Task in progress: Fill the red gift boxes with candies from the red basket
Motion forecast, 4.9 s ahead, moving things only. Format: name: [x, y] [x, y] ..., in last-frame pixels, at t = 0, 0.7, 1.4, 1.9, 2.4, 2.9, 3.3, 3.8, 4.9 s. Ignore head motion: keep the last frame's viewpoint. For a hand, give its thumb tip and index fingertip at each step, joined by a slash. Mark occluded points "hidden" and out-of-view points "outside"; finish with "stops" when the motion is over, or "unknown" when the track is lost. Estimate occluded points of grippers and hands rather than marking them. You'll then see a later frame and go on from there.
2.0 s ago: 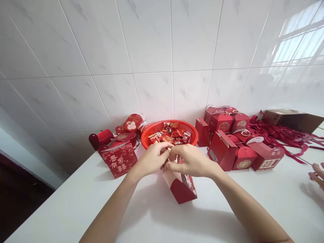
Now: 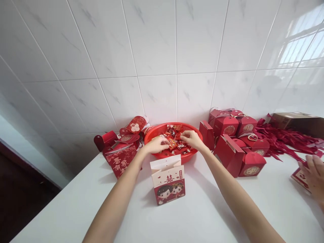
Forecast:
handful of red wrapped candies: hidden hidden [174, 143] [180, 140] [182, 138] [181, 136] [182, 134] stops
right hand: [181, 138]/[180, 141] [179, 158]/[174, 155] [176, 146]/[178, 144] [181, 134]/[186, 135] [183, 130]/[185, 133] [180, 134]/[182, 132] [180, 135]/[181, 131] [180, 135]/[185, 131] [181, 133]/[186, 129]

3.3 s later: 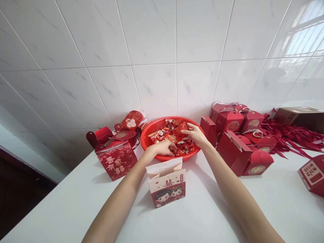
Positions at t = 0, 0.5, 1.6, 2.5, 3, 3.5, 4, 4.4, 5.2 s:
left hand: [172, 155]/[177, 153] [171, 148]/[175, 147] [168, 136]/[167, 129] [167, 133]/[166, 132] [168, 136]/[167, 134] [170, 133]/[168, 134] [172, 134]/[170, 134] [172, 141]/[171, 139] [173, 141]/[169, 141]
right hand: [180, 131]/[181, 126] [180, 131]/[185, 127] [181, 129]/[186, 125] [180, 130]/[184, 125] [180, 130]/[184, 125] [181, 126]/[183, 125] stops

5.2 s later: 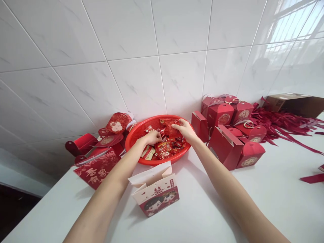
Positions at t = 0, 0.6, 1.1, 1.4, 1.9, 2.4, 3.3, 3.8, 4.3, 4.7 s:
handful of red wrapped candies: [171, 128] [172, 130] [173, 130] [174, 130] [175, 129] [181, 127] [178, 125] [166, 127] [168, 148] [158, 154]
left hand: [165, 141]/[160, 142] [163, 128]/[163, 132] [168, 133]/[170, 136] [168, 131]/[171, 132] [169, 135]/[175, 134] [176, 144]/[176, 143] [176, 128]/[175, 125] [155, 142]/[156, 130] [138, 180]/[138, 183] [144, 189]/[148, 182]
right hand: [171, 125]/[174, 123] [171, 123]/[174, 124] [168, 126]/[173, 124] [168, 125]/[174, 122] [170, 128]/[175, 122] [178, 121]/[184, 117] [176, 121]/[182, 116] [164, 128]/[168, 117] [163, 157]/[163, 138] [157, 161]/[153, 149]

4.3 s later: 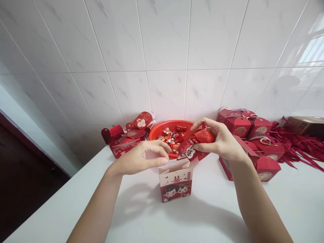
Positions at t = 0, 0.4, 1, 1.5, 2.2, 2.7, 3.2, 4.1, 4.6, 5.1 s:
cream and red gift box with cartoon couple: [176, 182] [176, 182] [176, 179] [176, 179] [178, 176] [176, 172] [175, 171] [302, 165] [289, 171] [293, 171]
red floral gift box with gold characters: [125, 148] [125, 148] [125, 148] [125, 148] [125, 148] [125, 148] [125, 148] [131, 157] [131, 158] [163, 184]
handful of red wrapped candies: [196, 141] [186, 146] [182, 149] [177, 166] hidden hidden hidden hidden hidden hidden
left hand: [170, 160]/[168, 164] [171, 171]/[172, 168] [170, 176]/[174, 159] [171, 178]/[179, 156] [170, 160]/[182, 149] [170, 156]/[171, 161] [168, 160]/[172, 165] [132, 145]/[133, 140] [131, 148]/[133, 143] [164, 156]/[168, 158]
right hand: [193, 147]/[193, 134] [184, 151]/[182, 141] [174, 156]/[172, 147] [175, 172]/[165, 166] [185, 163]/[179, 147] [184, 158]/[195, 160] [185, 157]/[191, 158] outside/[321, 158] [308, 154]/[306, 153] [202, 139]/[199, 141]

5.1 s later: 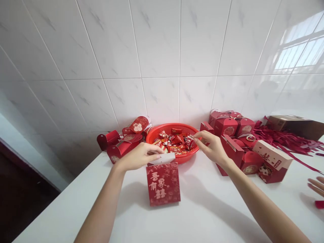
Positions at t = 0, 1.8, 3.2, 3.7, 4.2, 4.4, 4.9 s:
red floral gift box with gold characters: [163, 181] [179, 178] stops
handful of red candies with flower-print packet: hidden [180, 147] [184, 135] [182, 137] [186, 133] [187, 132] [189, 131]
right hand: [196, 139]/[193, 141] [182, 154]/[179, 152] [181, 130]/[181, 131] [180, 136]/[178, 134] [183, 131]/[184, 130] [185, 129]/[187, 128] [186, 129]/[188, 128]

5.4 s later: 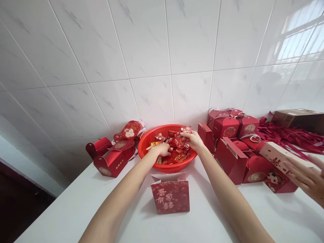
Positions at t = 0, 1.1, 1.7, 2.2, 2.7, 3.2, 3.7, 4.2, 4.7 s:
red floral gift box with gold characters: [171, 194] [171, 194] [171, 194] [171, 194] [171, 194] [171, 194] [171, 194] [171, 194] [172, 186]
handful of red candies with flower-print packet: [182, 136] [181, 136] [183, 136] [183, 133] [180, 134] [182, 144] [185, 144] stops
small red and white candy packet: hidden hidden hidden [166, 143] [157, 152] [151, 163] [155, 173] hidden hidden
left hand: [172, 152]/[171, 151] [171, 135]/[175, 135] [174, 155]/[174, 152] [174, 140]/[173, 140] [156, 147]/[155, 144] [148, 156]/[150, 151] [154, 163]/[159, 160] [170, 172]/[175, 178] [160, 168]/[161, 179]
right hand: [179, 134]/[181, 131] [177, 135]/[180, 132] [179, 134]/[181, 132] [179, 131]/[181, 130] [175, 139]/[177, 136] [179, 153]/[179, 149] [181, 157]/[181, 148] [181, 156]/[180, 147] [179, 154]/[179, 147]

